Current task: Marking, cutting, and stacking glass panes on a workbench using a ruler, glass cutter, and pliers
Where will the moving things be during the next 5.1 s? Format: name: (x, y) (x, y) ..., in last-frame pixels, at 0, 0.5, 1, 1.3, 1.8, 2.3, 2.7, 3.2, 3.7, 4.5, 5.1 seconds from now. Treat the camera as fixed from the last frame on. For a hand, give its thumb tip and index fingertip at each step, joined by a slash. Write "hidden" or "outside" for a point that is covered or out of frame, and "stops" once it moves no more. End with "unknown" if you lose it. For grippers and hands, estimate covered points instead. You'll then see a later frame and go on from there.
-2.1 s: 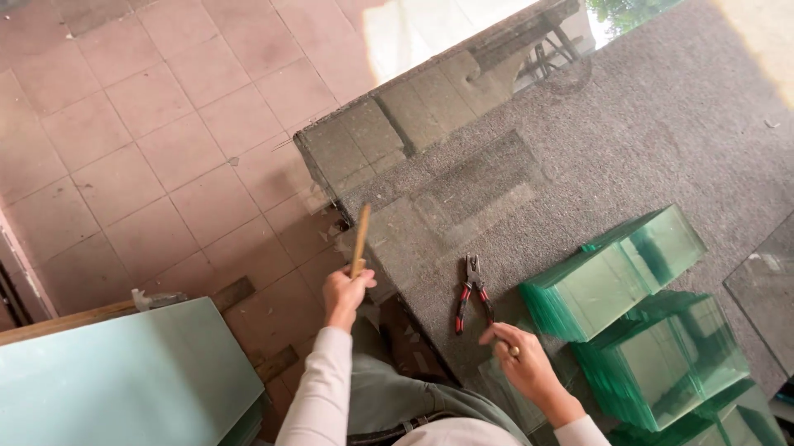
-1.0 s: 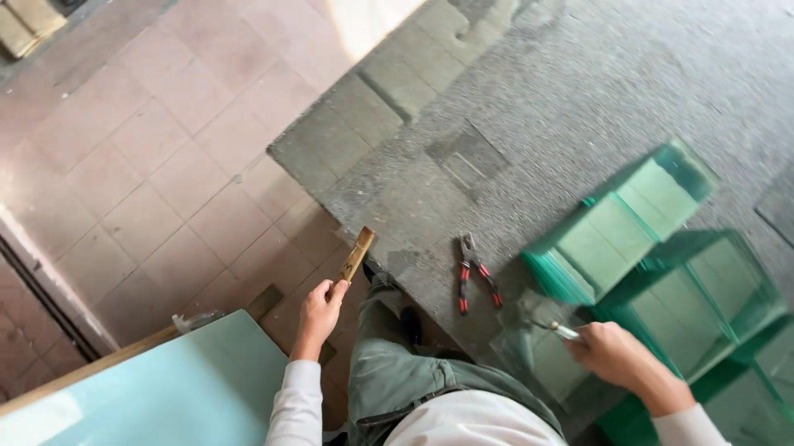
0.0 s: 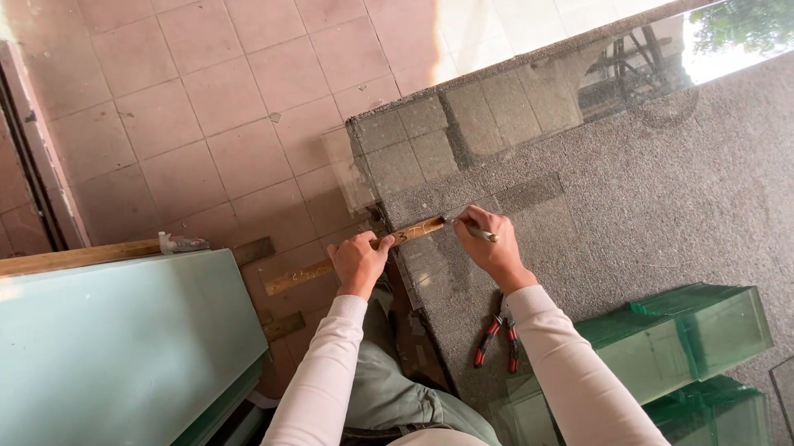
wooden ruler: (357, 254) (364, 270) (387, 339) (403, 276) (368, 339) (394, 355) (366, 312) (356, 279) (350, 254) (350, 255) (388, 339)
silver glass cutter: (473, 229) (475, 258) (513, 338) (529, 382) (480, 395) outside (562, 365) (525, 242) (520, 221) (462, 235) (503, 332)
small clear glass pane: (444, 254) (444, 254) (444, 254) (443, 259) (417, 338) (552, 438) outside hidden hidden hidden hidden
small clear glass pane: hidden hidden hidden hidden hidden hidden (470, 262) (455, 258) (439, 254) stops
left hand: (391, 238)/(378, 250) (404, 256)/(388, 269) (432, 335)/(405, 330) (415, 287)/(409, 279) (384, 353)/(379, 356) (410, 372)/(399, 367) (369, 310)/(367, 323) (386, 260)/(376, 267) (383, 238)/(373, 247) (385, 238)/(372, 248) (425, 323)/(409, 334)
right hand: (456, 225)/(459, 226) (461, 254)/(465, 259) (498, 329)/(498, 333) (515, 382)/(501, 383) (460, 401)/(460, 386) outside (549, 375)/(559, 381) (503, 265)/(532, 248) (515, 222)/(514, 227) (443, 228)/(445, 228) (481, 317)/(485, 320)

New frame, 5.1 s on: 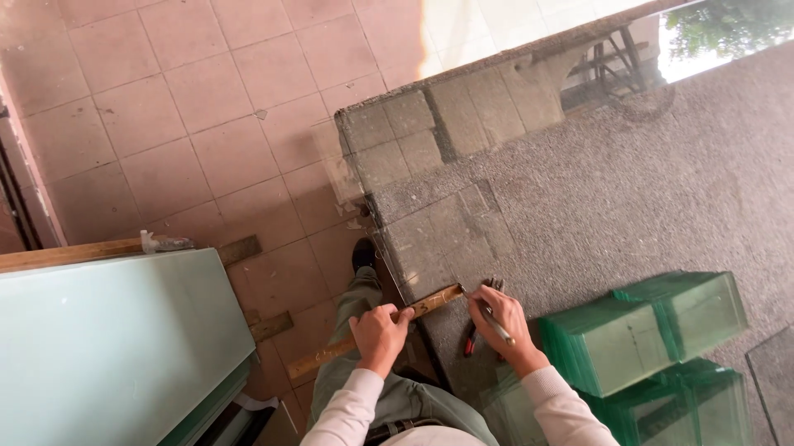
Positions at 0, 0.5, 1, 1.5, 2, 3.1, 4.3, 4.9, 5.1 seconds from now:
wooden ruler: (377, 330) (384, 256) (337, 316) (409, 345) (369, 289) (344, 250) (349, 257) (391, 324) (394, 280)
silver glass cutter: (491, 318) (488, 267) (449, 321) (590, 435) (518, 285) (505, 233) (460, 245) (509, 292) (479, 275)
small clear glass pane: (428, 248) (441, 256) (395, 321) (555, 432) (545, 426) hidden hidden hidden hidden
small clear glass pane: hidden hidden hidden (454, 261) (447, 259) (427, 257) stops
left hand: (414, 313)/(398, 324) (403, 269)/(395, 271) (358, 328)/(356, 329) (421, 362)/(421, 352) (370, 286)/(369, 302) (378, 234)/(368, 244) (387, 244)/(372, 255) (425, 327)/(400, 317) (416, 292)/(405, 289)
right hand: (469, 304)/(473, 307) (492, 283)/(485, 249) (439, 332)/(439, 326) outside (497, 305)/(516, 293) (497, 216)/(491, 226) (446, 237)/(450, 242) (492, 297)/(479, 279) (474, 289)/(470, 284)

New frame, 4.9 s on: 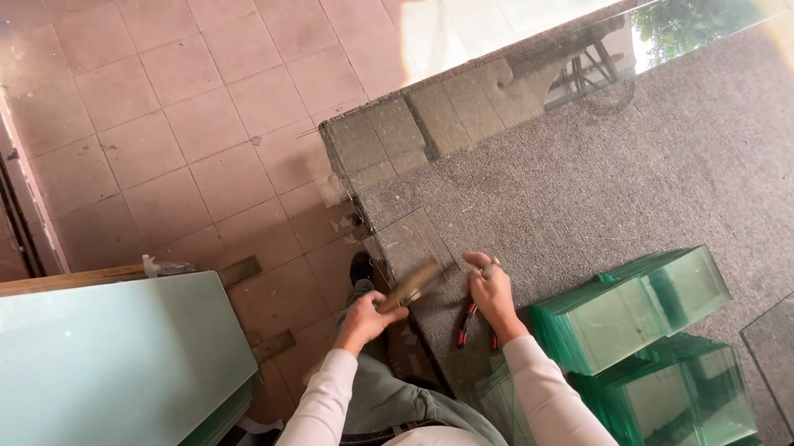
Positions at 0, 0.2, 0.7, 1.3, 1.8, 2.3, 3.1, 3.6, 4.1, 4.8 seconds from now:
wooden ruler: (378, 310) (381, 271) (322, 328) (249, 389) outside outside outside (109, 435) (261, 427) (537, 386)
silver glass cutter: (488, 269) (460, 256) (448, 333) outside outside outside outside (389, 430) outside outside
small clear glass pane: (416, 254) (417, 254) (385, 294) (346, 356) (270, 405) (262, 383) (275, 384) (240, 362) (321, 397) (517, 405)
left hand: (411, 309)/(388, 304) (402, 280)/(393, 280) (351, 332)/(350, 335) (283, 405)/(275, 417) outside outside outside outside outside (542, 414)/(544, 405)
right hand: (472, 275)/(459, 260) (456, 271)/(453, 267) (426, 355)/(431, 374) outside outside outside outside outside outside outside

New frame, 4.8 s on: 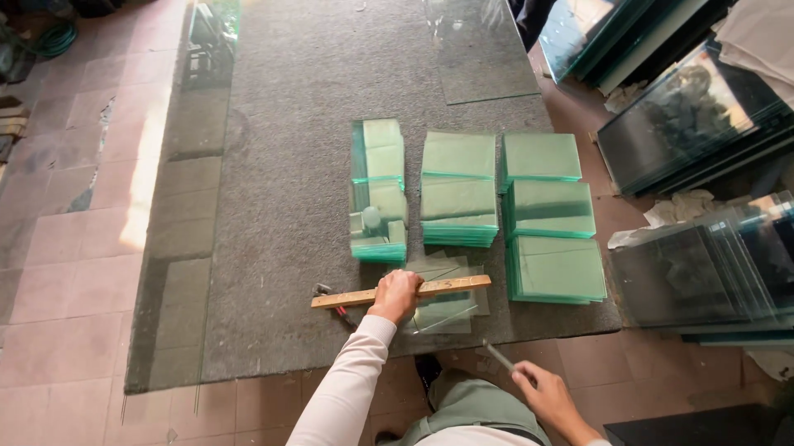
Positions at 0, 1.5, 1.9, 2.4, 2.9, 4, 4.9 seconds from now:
wooden ruler: (401, 291) (252, 276) stops
silver glass cutter: (506, 362) (287, 276) stops
small stack of glass panes: (440, 297) (430, 293) (425, 299) (417, 303) (415, 293) (441, 292) (431, 305)
left hand: (422, 297)/(415, 293) (434, 331)/(438, 333) (435, 313)/(439, 308) (439, 312)/(444, 307) (440, 324)/(433, 311) (426, 281)/(415, 277) (424, 294)/(410, 288)
right hand: (514, 374)/(512, 378) (421, 295)/(414, 250) (421, 302)/(423, 262) (437, 303)/(430, 267) (430, 297)/(425, 271) (466, 303)/(461, 269) (445, 310)/(437, 289)

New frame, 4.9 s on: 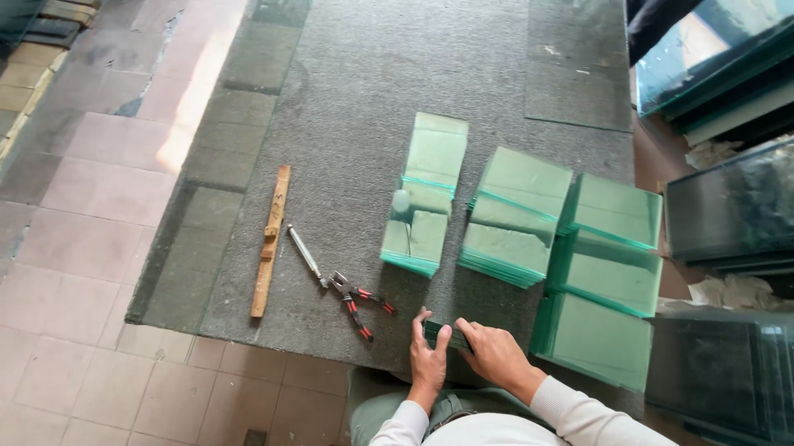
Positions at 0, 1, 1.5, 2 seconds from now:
small stack of glass panes: (447, 336) (338, 217) (356, 110) (379, 135)
left hand: (444, 326)/(431, 313) (335, 222)/(337, 222) (356, 106)/(354, 109) (371, 125)/(351, 120)
right hand: (461, 350)/(459, 324) (350, 237)/(363, 224) (451, 237)/(442, 240) unknown

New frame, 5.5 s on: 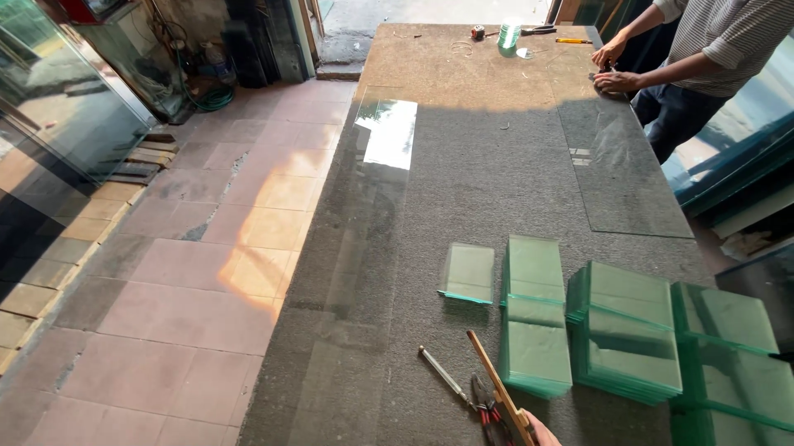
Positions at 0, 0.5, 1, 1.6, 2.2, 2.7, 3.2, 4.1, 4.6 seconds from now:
wooden ruler: hidden (511, 403) (520, 419) (543, 438) (527, 433) outside outside outside hidden
silver glass cutter: (444, 375) (444, 375) (444, 375) (444, 375) (444, 375) (444, 375) (457, 368) outside outside
long clear glass strip: (360, 248) (351, 247) (398, 255) (411, 254) (399, 263) (410, 283) stops

